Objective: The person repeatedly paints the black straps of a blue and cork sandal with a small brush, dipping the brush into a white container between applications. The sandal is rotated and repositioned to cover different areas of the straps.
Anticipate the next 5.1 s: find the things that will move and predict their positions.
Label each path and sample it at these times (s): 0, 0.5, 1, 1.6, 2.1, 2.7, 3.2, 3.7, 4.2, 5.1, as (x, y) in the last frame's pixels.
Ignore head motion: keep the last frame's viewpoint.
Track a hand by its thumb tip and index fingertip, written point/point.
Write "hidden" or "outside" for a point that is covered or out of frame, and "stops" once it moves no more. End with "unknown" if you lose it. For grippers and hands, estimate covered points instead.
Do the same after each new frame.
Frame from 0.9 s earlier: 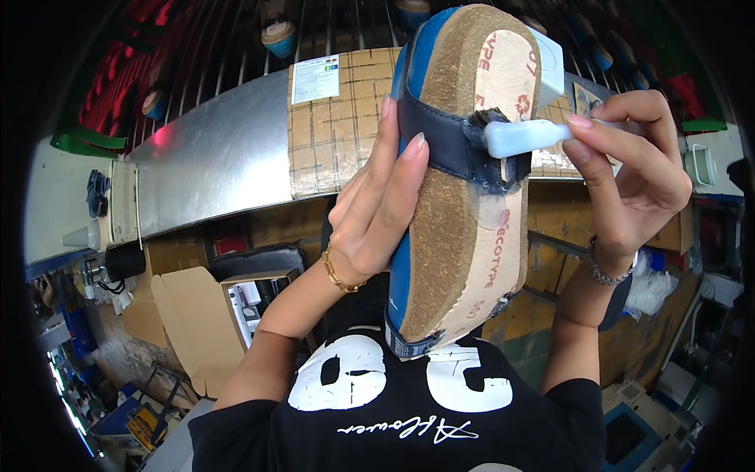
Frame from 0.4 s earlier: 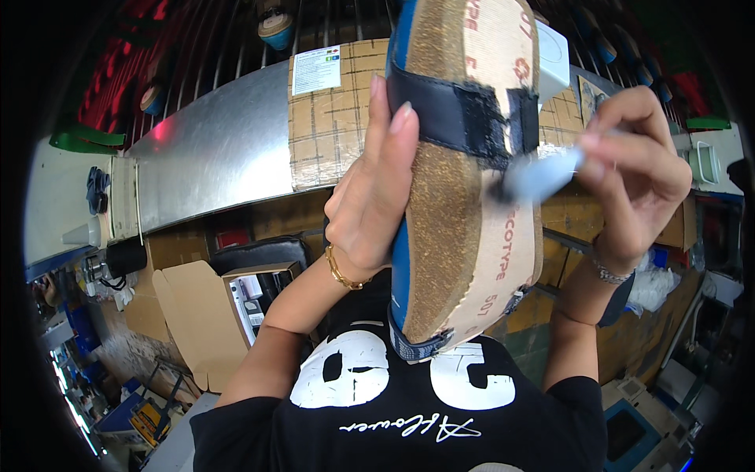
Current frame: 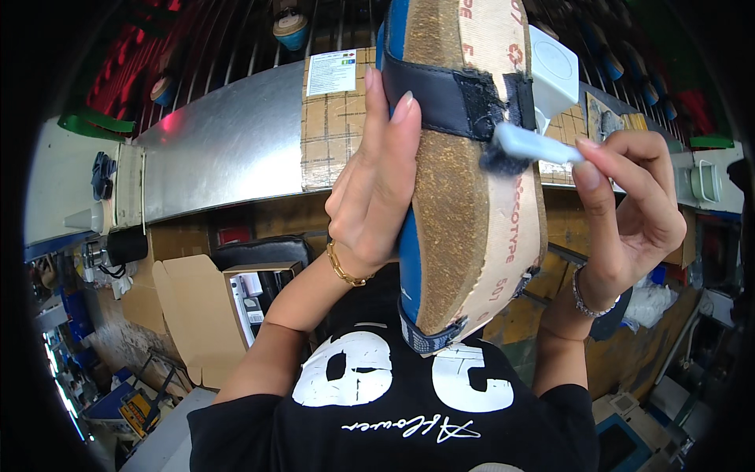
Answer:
blue and cork sandal: (464, 171) (473, 176) (460, 170) (449, 176) (449, 181) (427, 149) (433, 151) (407, 136) (414, 135) (383, 154)
small pale blue brush: (557, 152) (570, 160) (555, 200) (515, 268) (530, 94) (501, 184) (521, 174) (488, 254) (487, 220) (473, 230)
left hand: (417, 139)/(406, 92) (422, 151)/(410, 104) (431, 149)/(410, 92) (440, 137)/(408, 66) (445, 139)/(378, 60) (410, 108)/(349, 40) (412, 110)/(344, 38) (382, 100)/(314, 42) (400, 113)/(321, 45) (388, 124)/(344, 60)
right hand: (575, 170)/(582, 141) (581, 170)/(595, 141) (562, 210)/(573, 175) (521, 277)/(532, 256) (536, 133)/(533, 104) (514, 202)/(523, 174) (517, 197)/(527, 168) (506, 260)/(510, 250) (488, 261)/(486, 244) (490, 248)/(482, 234)

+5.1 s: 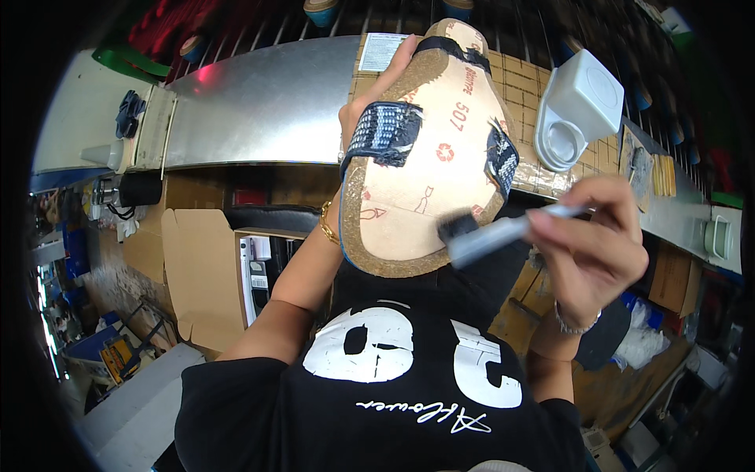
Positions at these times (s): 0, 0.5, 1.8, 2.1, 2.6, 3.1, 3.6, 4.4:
blue and cork sandal: (431, 142) (418, 150) (490, 162) (521, 170) (530, 174) (522, 174) (502, 155) (498, 171)
small pale blue brush: (514, 229) (524, 217) (622, 150) (575, 162) (596, 168) (589, 121) (561, 143) (549, 177)
left hand: (440, 114)/(410, 43) (452, 131)/(422, 55) (442, 96)/(497, 121) (472, 109)/(526, 146) (486, 137)/(519, 178) (435, 87)/(534, 129) (441, 79)/(522, 109) (419, 51)/(523, 83)
right hand: (524, 250)/(526, 233) (529, 228)/(536, 209) (620, 167)/(636, 151) (585, 175)/(600, 151) (604, 181)/(622, 158) (593, 158)/(602, 130) (573, 171)/(595, 147) (566, 185)/(572, 165)

